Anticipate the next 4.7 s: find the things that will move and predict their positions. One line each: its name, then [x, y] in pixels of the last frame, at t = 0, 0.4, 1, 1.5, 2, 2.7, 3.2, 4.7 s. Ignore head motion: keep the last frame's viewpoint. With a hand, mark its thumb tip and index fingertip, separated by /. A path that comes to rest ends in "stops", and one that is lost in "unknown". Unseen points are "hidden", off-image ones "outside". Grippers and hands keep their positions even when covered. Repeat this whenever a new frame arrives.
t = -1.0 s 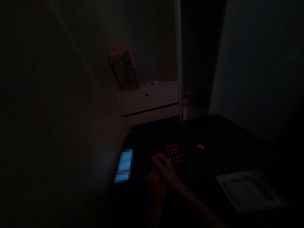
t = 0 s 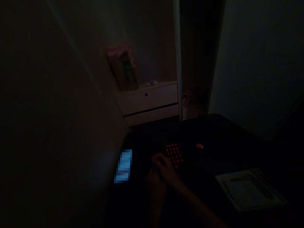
left hand: [161, 171]/[160, 164] [161, 171]/[161, 168] [161, 171]/[161, 167] [161, 171]/[161, 165] [159, 172]/[162, 169] [162, 168]/[159, 164] [160, 171]/[160, 167] [152, 163]/[147, 160]
right hand: [153, 159]/[153, 161] [154, 159]/[153, 161] [154, 159]/[153, 161] [154, 159]/[153, 162] [153, 159]/[153, 161] [153, 158]/[152, 161] [154, 156]/[153, 159] [155, 156]/[154, 153]

